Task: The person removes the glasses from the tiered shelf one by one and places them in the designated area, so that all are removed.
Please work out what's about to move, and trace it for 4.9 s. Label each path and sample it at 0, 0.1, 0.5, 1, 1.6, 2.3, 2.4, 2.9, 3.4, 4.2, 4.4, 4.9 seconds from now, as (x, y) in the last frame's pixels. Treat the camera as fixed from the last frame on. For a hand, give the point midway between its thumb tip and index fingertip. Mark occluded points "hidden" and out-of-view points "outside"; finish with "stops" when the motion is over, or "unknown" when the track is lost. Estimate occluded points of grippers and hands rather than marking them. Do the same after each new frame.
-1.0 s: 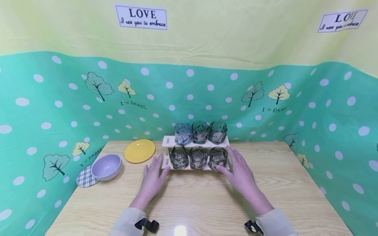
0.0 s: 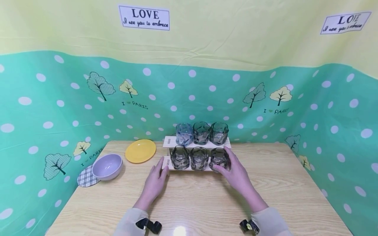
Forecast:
smoky gray glass: (220, 159) (220, 159) (219, 159) (220, 160) (229, 159) (244, 154) (245, 152) (246, 149) (243, 148) (241, 151) stops
right hand: (218, 157) (218, 156) (217, 157) (218, 158) (227, 157) (244, 150) (246, 149) (246, 145) (244, 145) (242, 148) stops

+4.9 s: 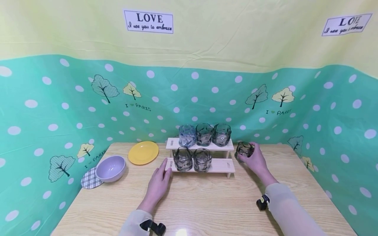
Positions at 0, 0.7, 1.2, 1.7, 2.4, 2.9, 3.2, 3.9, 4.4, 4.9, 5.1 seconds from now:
smoky gray glass: (203, 160) (203, 160) (203, 160) (203, 160) (203, 160) (203, 160) (202, 160) (203, 159) (206, 162) (220, 163) (226, 162)
right hand: (244, 150) (249, 148) (240, 150) (221, 154) (203, 156) (201, 158) (200, 158) (200, 158) (202, 161) (216, 162) (224, 161)

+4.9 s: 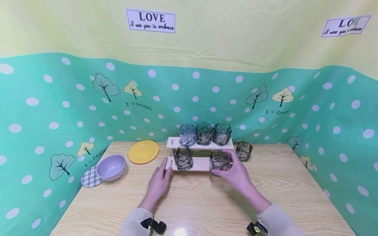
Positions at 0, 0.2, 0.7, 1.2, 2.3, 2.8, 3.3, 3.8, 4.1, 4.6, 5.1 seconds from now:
smoky gray glass: (220, 162) (226, 161) (244, 156) (258, 153) (267, 151) (264, 152) stops
right hand: (216, 161) (224, 160) (242, 155) (256, 150) (267, 148) (264, 150) (263, 151) (262, 150) (262, 150) (263, 148) (260, 145)

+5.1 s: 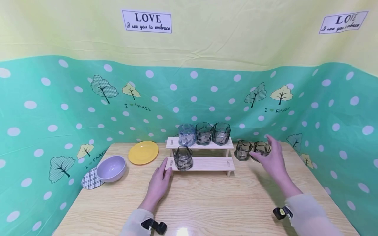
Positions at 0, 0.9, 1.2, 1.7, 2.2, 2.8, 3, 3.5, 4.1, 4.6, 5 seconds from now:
smoky gray glass: (183, 158) (183, 158) (183, 158) (183, 158) (183, 158) (184, 158) (184, 158) (184, 158) (185, 160) (192, 161) (201, 164)
right hand: (259, 144) (222, 150) (209, 151) (191, 154) (184, 157) (181, 157) (180, 157) (181, 156) (181, 158) (188, 160) (198, 163)

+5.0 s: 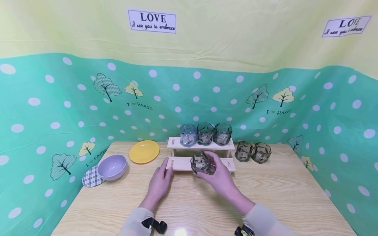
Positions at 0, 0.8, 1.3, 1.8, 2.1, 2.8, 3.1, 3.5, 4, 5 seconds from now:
smoky gray glass: (203, 165) (233, 165) (256, 158) (278, 157) (283, 156) (285, 156) (283, 156) (282, 156) (280, 154) (278, 155)
right hand: (199, 163) (231, 164) (255, 157) (279, 154) (286, 154) (289, 152) (287, 153) (286, 154) (282, 153) (284, 151)

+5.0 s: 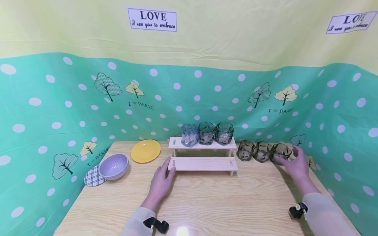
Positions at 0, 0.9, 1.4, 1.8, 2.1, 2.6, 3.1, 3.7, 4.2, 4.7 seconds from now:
dark green-gray glass: (224, 134) (224, 134) (224, 134) (224, 134) (224, 134) (225, 133) (225, 133) (229, 133) (240, 137) (253, 145)
right hand: (286, 150) (267, 133) (246, 129) unknown

